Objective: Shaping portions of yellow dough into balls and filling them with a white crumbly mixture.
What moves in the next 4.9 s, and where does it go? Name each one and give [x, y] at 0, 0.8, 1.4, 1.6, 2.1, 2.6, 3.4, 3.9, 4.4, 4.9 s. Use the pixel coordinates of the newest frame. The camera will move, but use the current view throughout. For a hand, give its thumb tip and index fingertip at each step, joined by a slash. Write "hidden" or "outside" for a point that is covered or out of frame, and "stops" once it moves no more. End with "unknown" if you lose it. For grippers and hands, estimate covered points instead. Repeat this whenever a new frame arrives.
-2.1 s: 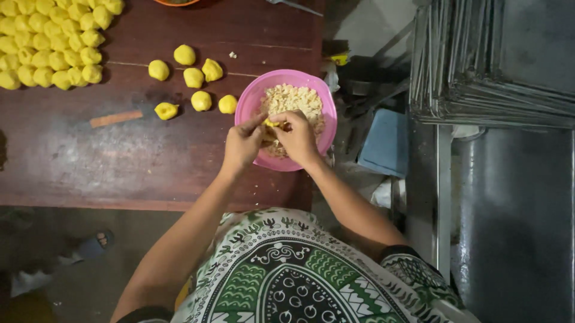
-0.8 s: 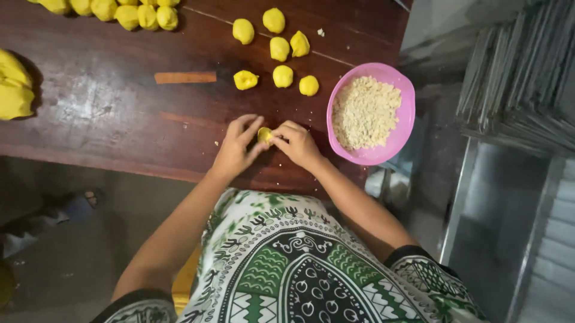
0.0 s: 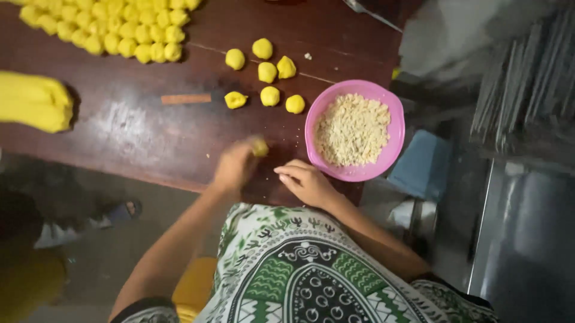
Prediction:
yellow dough ball: [259, 147] [197, 73] stops
yellow dough ball: [235, 100] [244, 148] [212, 146] [211, 138] [231, 144] [238, 155] [323, 122] [341, 134] [347, 142] [340, 135]
left hand: [254, 151]/[256, 141] [238, 153]/[241, 147] [221, 101]/[204, 74] [227, 101]/[215, 76] [236, 142]/[234, 121] [241, 154]/[238, 147] [319, 119]/[327, 115] [343, 133]/[348, 117] [345, 143]/[351, 131] [340, 132]/[346, 123]
right hand: [282, 175]/[278, 167] [297, 161]/[294, 152] [321, 166]/[318, 158] [325, 170]/[323, 161] [330, 137]/[336, 116] [342, 145]/[353, 126] [331, 135]/[334, 115] [364, 137]/[375, 115] [352, 145]/[353, 133] [353, 135]/[352, 129]

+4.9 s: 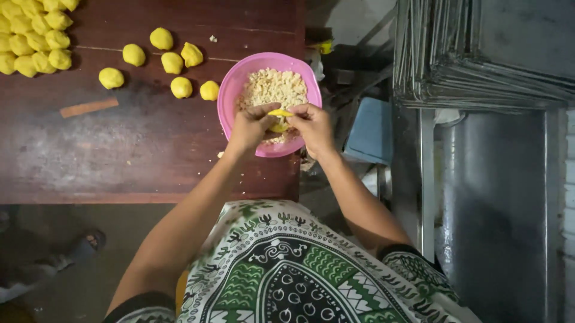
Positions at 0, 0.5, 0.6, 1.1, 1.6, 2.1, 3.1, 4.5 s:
yellow dough ball: [279, 121] [258, 128] [244, 134] [198, 154] [192, 154] [188, 148] [151, 88] [151, 88]
yellow dough ball: [191, 55] [191, 55] [191, 55] [191, 55] [191, 55] [191, 55] [220, 61] [171, 169]
left hand: [274, 117]/[279, 107] [254, 141]/[250, 111] [233, 150]/[228, 119] [163, 158]/[160, 137] [161, 165]/[157, 157] [163, 162]/[165, 154] [203, 59]/[197, 32] [176, 122]/[165, 102]
right hand: [289, 119]/[288, 113] [259, 133]/[255, 119] [238, 150]/[229, 130] [178, 163]/[174, 143] [167, 159]/[166, 154] [169, 153]/[167, 152] [290, 179]/[288, 172] [285, 104]/[290, 84]

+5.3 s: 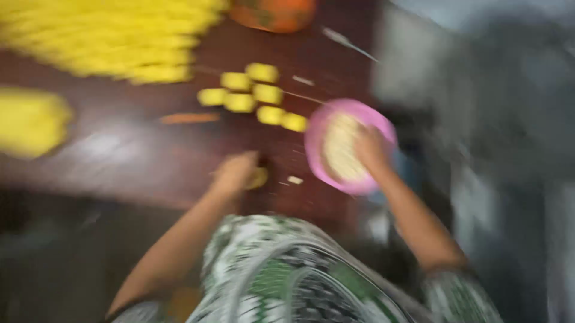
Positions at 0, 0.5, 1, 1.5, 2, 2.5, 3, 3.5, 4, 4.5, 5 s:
yellow dough ball: [257, 178] [243, 167] [242, 171] [240, 174] [262, 143] [321, 123] [328, 118] [350, 134] [319, 129] [290, 131] hidden
left hand: [256, 170]/[252, 166] [240, 162]/[236, 159] [221, 181]/[209, 174] [240, 188]/[240, 182] [261, 144]/[259, 134] [322, 117]/[324, 114] [332, 121]/[332, 105] [350, 131]/[357, 119] [323, 127]/[324, 113] [279, 144]/[282, 114] [236, 168]/[243, 151]

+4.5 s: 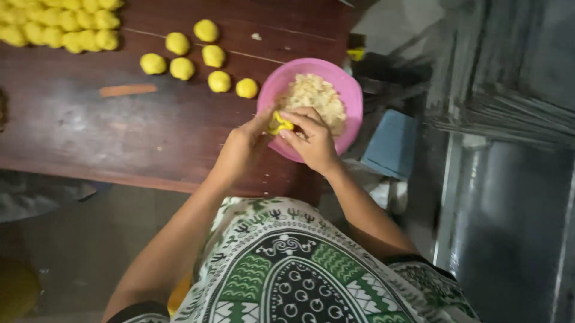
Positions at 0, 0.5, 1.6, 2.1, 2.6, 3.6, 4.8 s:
yellow dough ball: [280, 123] hidden [215, 131] [254, 146] [288, 71] [294, 61] [294, 61]
clump of yellow dough pieces: hidden hidden hidden hidden hidden outside [204, 96]
left hand: [268, 140]/[270, 106] [225, 164]/[230, 146] [163, 135]/[147, 123] [244, 157]/[242, 146] [264, 63]/[270, 47] [109, 11]/outside [149, 102]/[130, 87]
right hand: [283, 135]/[283, 115] [247, 148]/[242, 140] [198, 138]/[191, 106] [273, 130]/[275, 105] [345, 148]/[338, 139] [330, 138]/[327, 133] [254, 96]/[256, 88]

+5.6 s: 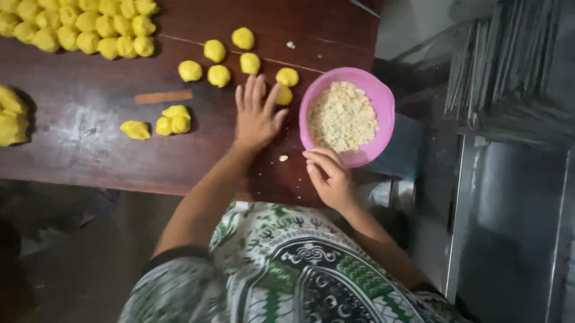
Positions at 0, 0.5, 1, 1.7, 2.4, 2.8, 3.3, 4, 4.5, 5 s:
yellow dough ball: [247, 127] [241, 138] [245, 138] [298, 112] [307, 118] [312, 121] [321, 125] [266, 132] [222, 150] [229, 150]
left hand: [284, 111]/[273, 82] [281, 97]/[275, 71] [247, 127]/[243, 116] [300, 97]/[306, 96] [307, 116]/[308, 103] [324, 116]/[328, 101] [338, 120]/[344, 111] [264, 143]/[261, 118] [187, 158]/[187, 136] [203, 157]/[200, 150]
right hand: [311, 162]/[308, 151] [358, 127]/[362, 116] [332, 95]/[332, 92] [328, 108]/[326, 96] [329, 116]/[327, 111] [332, 120]/[328, 108] [348, 128]/[346, 115] [276, 139]/[274, 122] [210, 153]/[202, 138] [211, 154]/[210, 152]

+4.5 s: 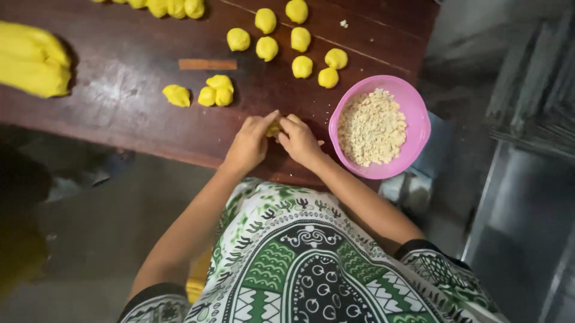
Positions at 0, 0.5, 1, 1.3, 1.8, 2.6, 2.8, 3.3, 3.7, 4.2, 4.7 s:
yellow dough ball: [273, 129] [280, 130] [297, 64] [305, 49] [319, 25] stops
yellow dough piece: [207, 96] [207, 96] [207, 96] [207, 96] [176, 98] [273, 105] [269, 104] [259, 101] [275, 85] [306, 95] [281, 111]
left hand: [263, 135]/[270, 114] [275, 137]/[274, 130] [303, 73]/[311, 58] [298, 30]/[302, 13] [159, 95]/[147, 91] [344, 91]/[352, 62] [336, 82]/[337, 52] [284, 94]/[275, 88] [303, 81]/[304, 70] [336, 82]/[338, 76] [303, 96]/[304, 90]
right hand: [280, 133]/[277, 117] [284, 135]/[283, 133] [351, 151]/[348, 141] [369, 162]/[365, 154] [228, 113]/[223, 106] [431, 155]/[428, 147] [450, 159]/[452, 149] [397, 133]/[398, 128] [401, 127]/[403, 110] [432, 105]/[416, 103] [404, 104]/[395, 103]

